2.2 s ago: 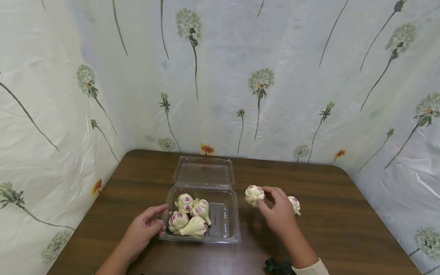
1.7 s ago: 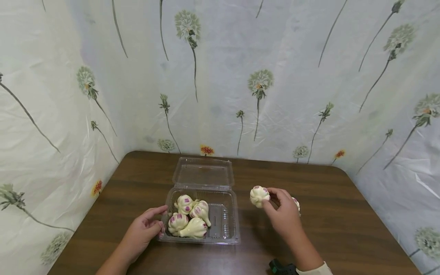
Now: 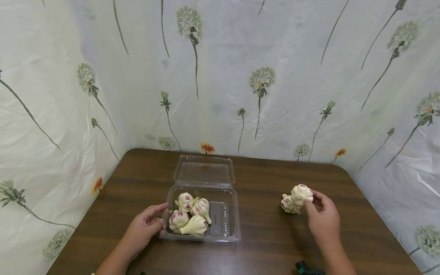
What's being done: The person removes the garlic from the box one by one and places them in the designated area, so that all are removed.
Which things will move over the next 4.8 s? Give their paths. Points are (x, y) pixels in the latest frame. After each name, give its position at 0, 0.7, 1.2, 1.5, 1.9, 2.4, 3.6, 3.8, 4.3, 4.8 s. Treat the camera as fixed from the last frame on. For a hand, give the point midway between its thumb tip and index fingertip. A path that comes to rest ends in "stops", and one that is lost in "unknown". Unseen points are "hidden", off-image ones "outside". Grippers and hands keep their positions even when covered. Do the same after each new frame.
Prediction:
round white garlic bulb with purple marks: (301, 195) (312, 199) (313, 202) (312, 205) (309, 208) stops
right hand: (313, 192) (323, 196) (325, 199) (323, 200) (320, 202) (319, 203) (322, 201) (325, 200) (326, 197) (319, 193)

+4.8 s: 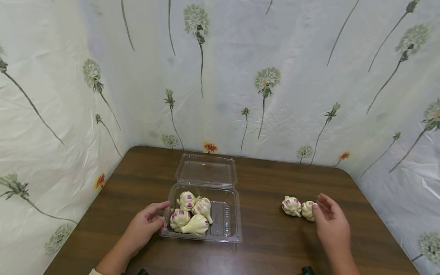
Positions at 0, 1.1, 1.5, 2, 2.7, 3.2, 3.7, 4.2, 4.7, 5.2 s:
right hand: (322, 195) (274, 203) (261, 206) (245, 208) (229, 207) (220, 209) (216, 210) (212, 213) (209, 216) (207, 218)

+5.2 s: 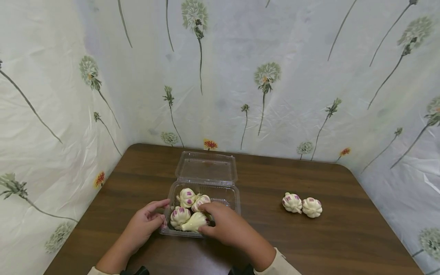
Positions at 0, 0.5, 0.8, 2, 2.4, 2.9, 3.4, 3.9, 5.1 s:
long-stemmed cream garlic bulb: (196, 222) (196, 222) (196, 222) (197, 221) (197, 221) (197, 220) (198, 218) (200, 216) (209, 204)
right hand: (207, 215) (205, 217) (205, 217) (206, 216) (206, 215) (206, 214) (208, 211) (209, 209) (221, 200)

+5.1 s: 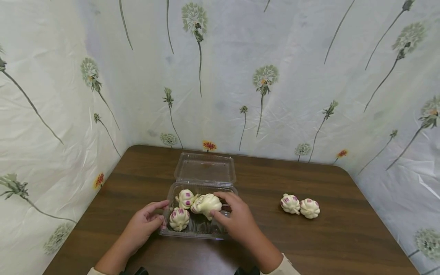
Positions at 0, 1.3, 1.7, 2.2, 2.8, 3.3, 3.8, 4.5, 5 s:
long-stemmed cream garlic bulb: (208, 205) (226, 201) (232, 200) (237, 200) (245, 202) (253, 199) (261, 196) (275, 196) (283, 196)
right hand: (220, 201) (236, 197) (241, 196) (247, 197) (255, 198) (262, 196) (270, 193) (284, 193) (292, 194)

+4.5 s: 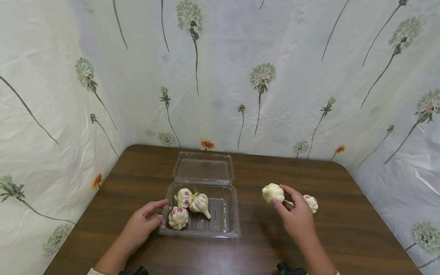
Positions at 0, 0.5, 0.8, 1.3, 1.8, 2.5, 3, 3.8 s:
long-stemmed cream garlic bulb: (273, 193) (281, 193) (286, 195) (291, 194) (299, 194) (314, 196) (323, 198) (331, 201)
right hand: (282, 190) (290, 190) (293, 190) (299, 190) (307, 190) (322, 191) (330, 193) (341, 197)

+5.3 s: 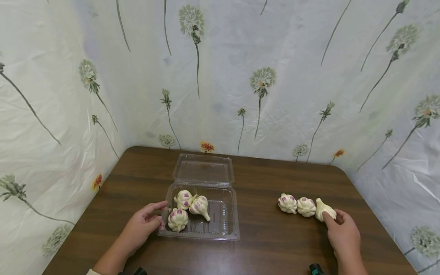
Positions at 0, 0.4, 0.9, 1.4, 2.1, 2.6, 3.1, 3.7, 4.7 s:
right hand: (335, 206) (334, 205) (337, 206) (339, 205) (336, 200) (325, 196) (302, 195) (272, 202) (248, 204)

